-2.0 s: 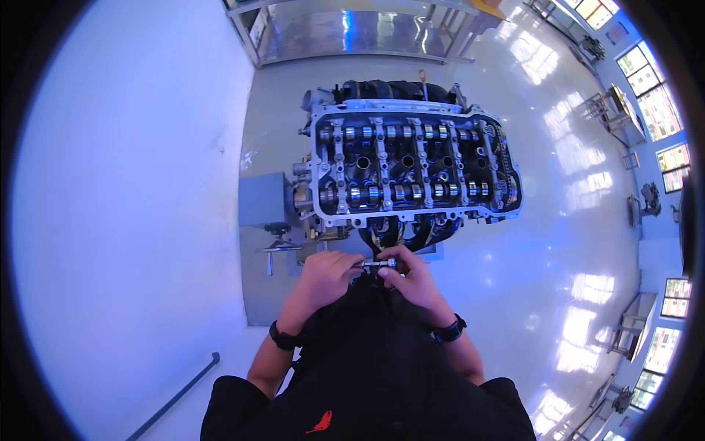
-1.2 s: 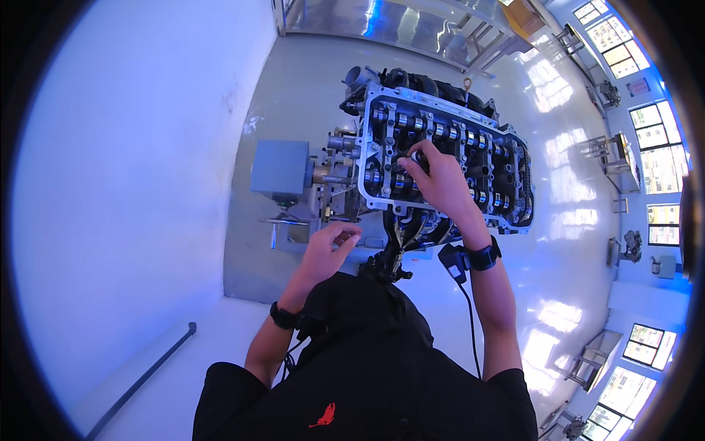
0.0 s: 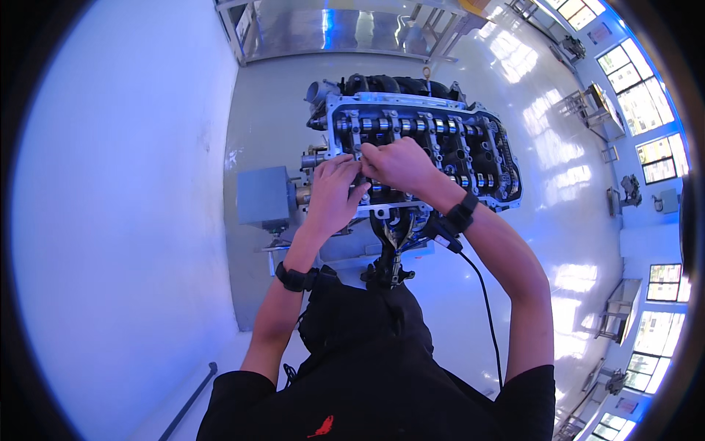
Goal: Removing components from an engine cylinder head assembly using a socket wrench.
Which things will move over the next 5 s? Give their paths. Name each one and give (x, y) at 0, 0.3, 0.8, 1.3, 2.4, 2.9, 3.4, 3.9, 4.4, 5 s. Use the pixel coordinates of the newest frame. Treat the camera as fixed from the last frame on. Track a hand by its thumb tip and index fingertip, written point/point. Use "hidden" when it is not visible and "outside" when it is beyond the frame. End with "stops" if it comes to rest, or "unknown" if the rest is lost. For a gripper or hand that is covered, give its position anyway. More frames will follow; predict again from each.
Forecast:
ratchet socket wrench with black handle: (368, 165) (359, 165) (368, 165) (374, 159) (369, 166) (372, 176) (359, 133) (329, 206) (366, 158) (319, 172)
left hand: (364, 184)/(365, 168) (353, 177)/(350, 171) (363, 176)/(361, 165) (365, 158)/(366, 154) (361, 170)/(357, 155) (364, 177)/(362, 168) (367, 174)/(364, 166) (349, 182)/(346, 169) (357, 181)/(358, 168) (351, 183)/(348, 168)
right hand: (366, 165)/(379, 161) (354, 176)/(368, 165) (376, 176)/(391, 173) (377, 172)/(385, 159) (387, 181)/(387, 172) (381, 192)/(385, 184) (369, 166)/(355, 154) (355, 196)/(340, 191) (390, 175)/(378, 166) (353, 189)/(339, 167)

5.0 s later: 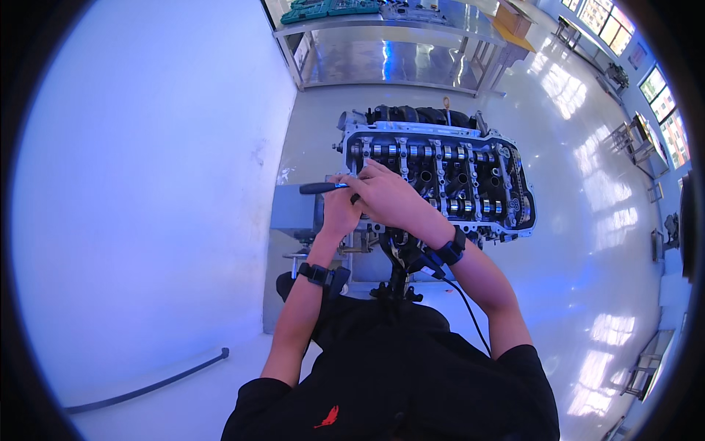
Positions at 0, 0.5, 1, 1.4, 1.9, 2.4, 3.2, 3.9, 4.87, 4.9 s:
ratchet socket wrench with black handle: (334, 186) (379, 174) (334, 167) (374, 182) (355, 157) (356, 179) (344, 154) (364, 179) (370, 175) (368, 172)
right hand: (357, 202)/(346, 183) (394, 188)/(394, 184) (353, 189)/(349, 177) (378, 197)/(386, 188) (356, 184)/(359, 172) (354, 206)/(360, 195) (358, 182)/(350, 170) (381, 190)/(381, 189) (372, 187)/(381, 176) (368, 185)/(377, 174)

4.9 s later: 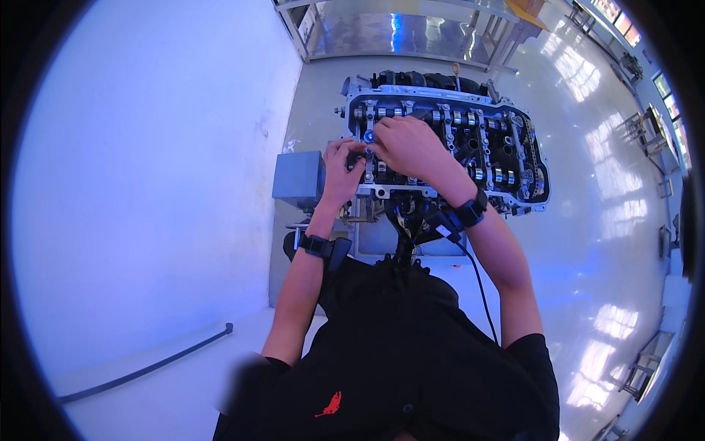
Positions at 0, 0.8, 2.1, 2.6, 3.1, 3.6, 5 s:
ratchet socket wrench with black handle: (372, 137) (328, 171) (363, 152) (365, 113) (333, 169) (367, 148) (364, 139)
right hand: (372, 149)/(381, 138) (338, 173)/(339, 161) (355, 186)/(358, 166) (356, 148)/(367, 138) (354, 165)/(357, 141) (367, 167)/(356, 152) (356, 173)/(368, 161)

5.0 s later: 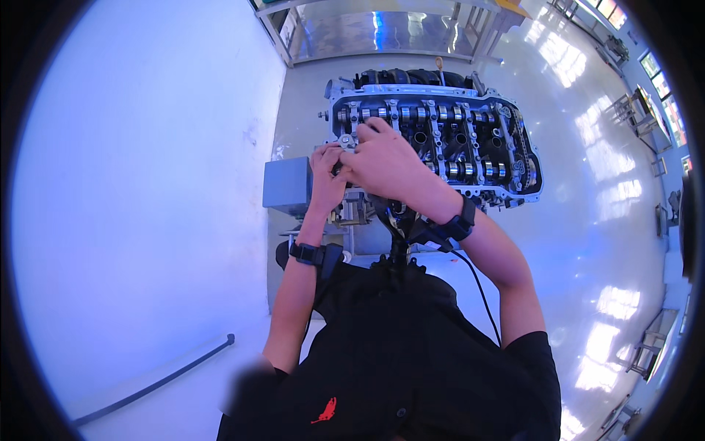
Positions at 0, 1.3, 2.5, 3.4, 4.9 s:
ratchet socket wrench with black handle: (349, 142) (349, 136) (320, 125) (331, 116) (343, 144)
right hand: (342, 178)/(355, 165) (353, 148)/(361, 140) (331, 154)/(330, 134) (333, 152)/(341, 136) (342, 173)/(349, 161)

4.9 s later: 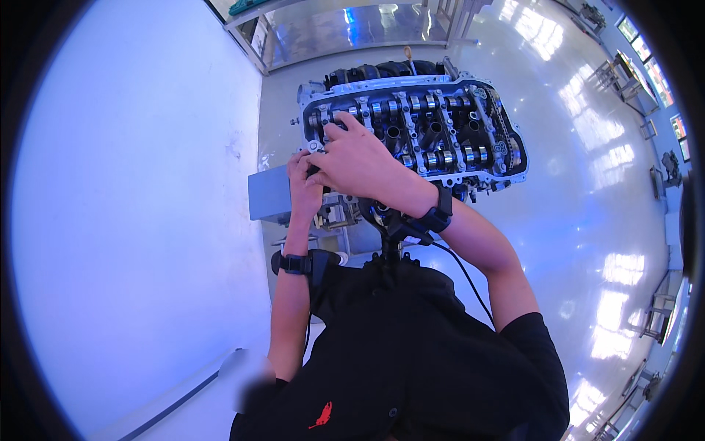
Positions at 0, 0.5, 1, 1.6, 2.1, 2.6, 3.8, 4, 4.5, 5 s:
ratchet socket wrench with black handle: (317, 148) (320, 141) (326, 120) (404, 150) (416, 156) (419, 164) (420, 184) (419, 182) (401, 135) (387, 135)
left hand: (324, 173)/(319, 158) (326, 170)/(322, 159) (334, 168)/(328, 160) (328, 162)/(326, 153) (323, 160)/(323, 154) (329, 166)/(326, 163) (325, 157)/(325, 150) (329, 156)/(329, 149) (331, 162)/(334, 158) (335, 163)/(336, 155)
right hand: (317, 178)/(324, 165) (329, 140)/(320, 138) (332, 135)/(332, 118) (400, 164)/(409, 144) (408, 171)/(420, 152) (413, 179)/(423, 162) (413, 197)/(423, 180) (413, 195)/(423, 178) (397, 149)/(404, 130) (384, 146)/(388, 127)

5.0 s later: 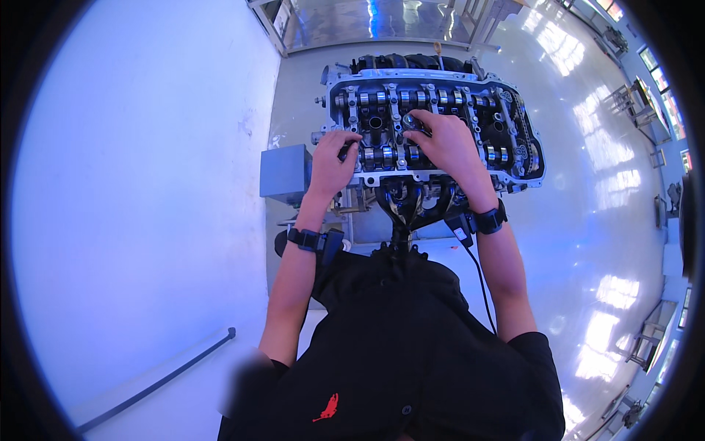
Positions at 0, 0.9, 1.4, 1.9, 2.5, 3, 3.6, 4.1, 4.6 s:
ratchet socket wrench with black handle: (413, 123) (403, 122) (434, 133) (434, 132) (432, 126) (415, 119) (424, 121) (420, 145) (402, 120)
left hand: (356, 146)/(358, 137) (407, 126)/(407, 112) (402, 119)/(409, 127) (404, 122)/(409, 128) (401, 117)/(405, 119) (394, 132)/(398, 131) (397, 111)/(407, 115) (401, 124)/(409, 129) (403, 134)/(401, 120)
right hand: (409, 134)/(414, 116) (411, 137)/(405, 118) (451, 154)/(452, 140) (458, 154)/(451, 132) (452, 146)/(447, 127) (421, 90)/(417, 84) (438, 126)/(439, 120) (428, 161)/(428, 152) (408, 113)/(407, 96)

